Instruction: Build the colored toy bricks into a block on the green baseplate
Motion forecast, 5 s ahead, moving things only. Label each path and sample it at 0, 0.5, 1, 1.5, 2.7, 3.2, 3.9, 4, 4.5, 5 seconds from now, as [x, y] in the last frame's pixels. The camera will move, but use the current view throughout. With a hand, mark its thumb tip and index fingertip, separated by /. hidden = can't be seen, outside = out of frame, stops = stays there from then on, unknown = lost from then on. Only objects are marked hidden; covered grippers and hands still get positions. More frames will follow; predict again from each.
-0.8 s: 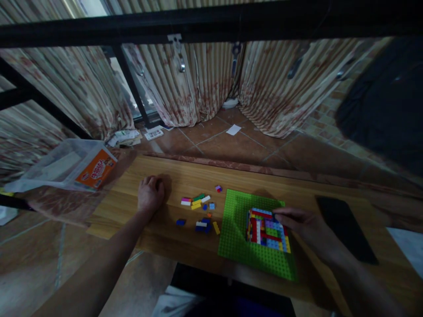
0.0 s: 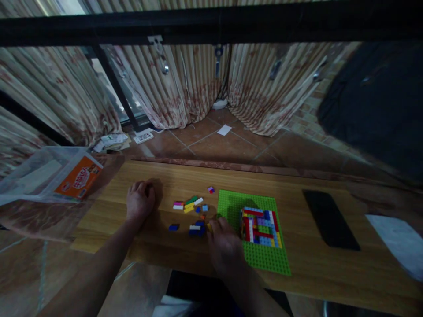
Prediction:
small blue square brick: [198, 210] [198, 210] [198, 210] [198, 210] [198, 211] [207, 213] [279, 211] [275, 211] [267, 213] [265, 212]
right hand: [213, 231]/[207, 228] [213, 231]/[207, 230] [212, 233]/[203, 228] [215, 235]/[209, 227] [204, 214]/[201, 213] [207, 215]/[206, 212] [283, 216]/[279, 211] [279, 215]/[275, 211] [269, 213]/[263, 209] [265, 211]/[264, 210]

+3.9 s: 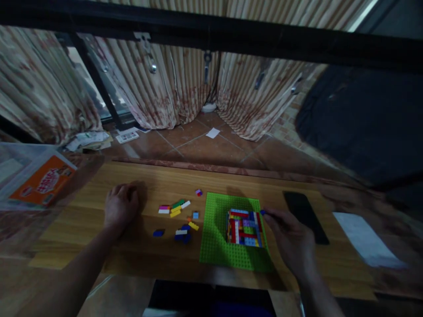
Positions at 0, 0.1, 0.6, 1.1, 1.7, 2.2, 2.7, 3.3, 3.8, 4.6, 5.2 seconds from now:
small blue square brick: [262, 212] [259, 213] [252, 215] stops
right hand: [266, 217]/[263, 212] [263, 216]/[259, 213] [253, 214]/[248, 210] [250, 213]/[249, 212] [253, 206]/[248, 211] [248, 210]/[246, 216] [250, 211]/[246, 214] [173, 275]/[166, 281] [197, 243]/[191, 246] [199, 220]/[193, 218] [200, 220]/[195, 215]

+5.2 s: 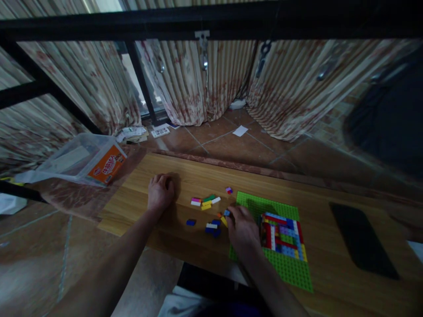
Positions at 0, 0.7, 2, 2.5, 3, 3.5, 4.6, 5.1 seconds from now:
long yellow brick: [224, 221] [223, 225] [290, 223] [280, 221] [278, 221] stops
right hand: [230, 216]/[225, 210] [229, 215]/[221, 210] [299, 227]/[289, 223] [289, 224]/[280, 222] [286, 222]/[281, 221] [283, 223]/[280, 221] [282, 217]/[280, 211] [304, 213]/[295, 211]

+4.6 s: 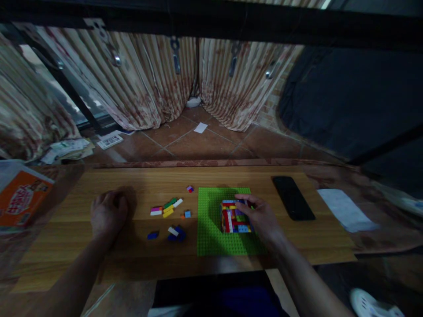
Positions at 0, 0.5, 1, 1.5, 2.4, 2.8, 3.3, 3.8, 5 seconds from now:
left hand: [123, 197]/[121, 194] [123, 197]/[122, 194] [124, 197]/[122, 194] [124, 197]/[122, 194] [124, 197]/[122, 194] [124, 194]/[122, 192] [228, 222]/[229, 209] [235, 223]/[234, 208] [217, 225]/[217, 208]
right hand: [235, 203]/[234, 197] [249, 194]/[244, 194] [233, 203]/[234, 197] [233, 204]/[233, 198] [232, 205]/[231, 199] [245, 198]/[242, 195] [252, 200]/[244, 197] [242, 201]/[239, 198] [240, 204]/[239, 198]

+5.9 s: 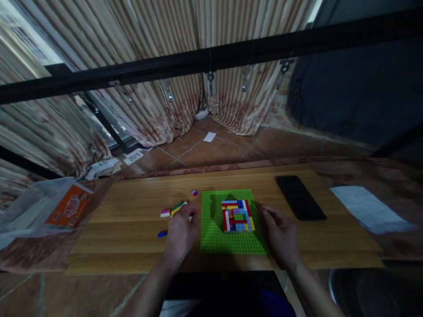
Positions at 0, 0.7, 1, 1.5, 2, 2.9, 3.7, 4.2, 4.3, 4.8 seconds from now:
dark blue oblong brick: [178, 237] [178, 237] [178, 237] [178, 237] [178, 237] [178, 237] [177, 238] [172, 224] [174, 222] hidden
left hand: [196, 213]/[200, 213] [239, 206]/[242, 211] [239, 205]/[241, 212] [243, 218]/[243, 210] [235, 220]/[236, 204] [170, 234]/[175, 227] [177, 238]/[180, 238] [172, 227]/[175, 225] [173, 226]/[176, 221] [179, 207]/[184, 205]
right hand: [264, 210]/[261, 208] [262, 215]/[257, 211] [262, 215]/[257, 211] [262, 216]/[256, 212] [261, 216]/[255, 212] [260, 218]/[257, 215] stops

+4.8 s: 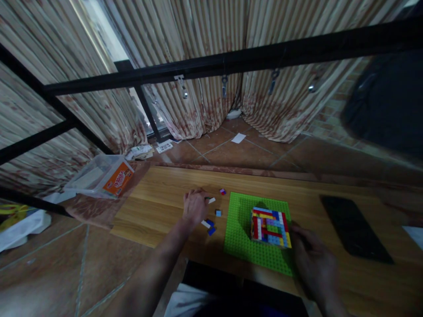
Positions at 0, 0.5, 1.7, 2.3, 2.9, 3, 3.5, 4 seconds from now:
long green brick: [206, 198] [205, 196] [256, 213] [256, 213] [256, 212] [257, 213] [258, 213] hidden
left hand: [206, 200]/[211, 199] [211, 197]/[212, 197] [252, 213]/[262, 213] [251, 215]/[260, 211] [252, 214]/[260, 209] [253, 214]/[262, 209] stops

